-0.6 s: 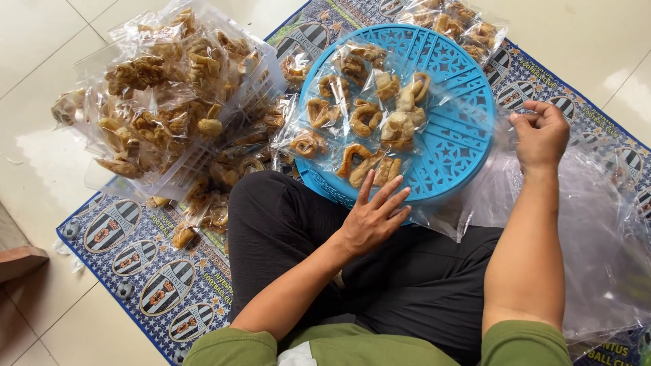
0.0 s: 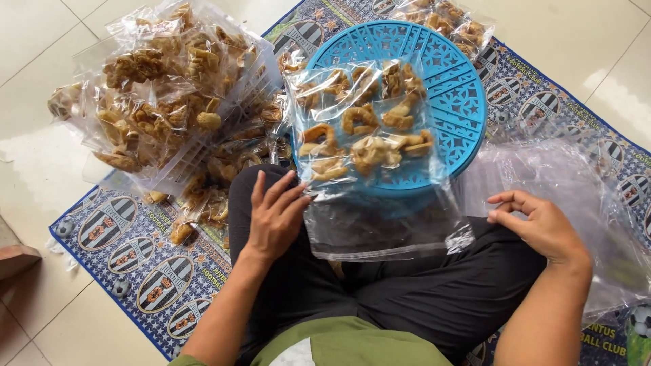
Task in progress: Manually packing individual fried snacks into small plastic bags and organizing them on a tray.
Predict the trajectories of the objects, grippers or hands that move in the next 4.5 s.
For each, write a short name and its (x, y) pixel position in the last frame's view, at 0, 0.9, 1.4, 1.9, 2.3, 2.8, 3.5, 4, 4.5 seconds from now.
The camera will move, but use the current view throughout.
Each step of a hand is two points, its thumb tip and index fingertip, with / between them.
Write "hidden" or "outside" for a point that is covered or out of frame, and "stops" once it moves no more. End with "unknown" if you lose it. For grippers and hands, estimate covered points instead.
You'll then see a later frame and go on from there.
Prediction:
clear plastic bag of fried snack packets: (362, 130) (359, 137) (360, 133) (362, 132) (365, 134) (364, 131) (365, 128) (366, 123) (390, 86)
left hand: (304, 202)/(310, 198) (300, 200)/(300, 202) (294, 190)/(297, 191) (298, 179)/(299, 187) (305, 146)/(304, 152) (293, 136)/(294, 142) (300, 141)/(289, 125) (295, 135)/(308, 123) (312, 46)/(316, 64)
right hand: (492, 215)/(488, 205) (436, 186)/(442, 189) (454, 170)/(453, 177) (440, 163)/(441, 177) (440, 157)/(442, 167) (445, 127)/(445, 130) (431, 139)/(435, 129) (442, 140)/(420, 132) (489, 67)/(477, 69)

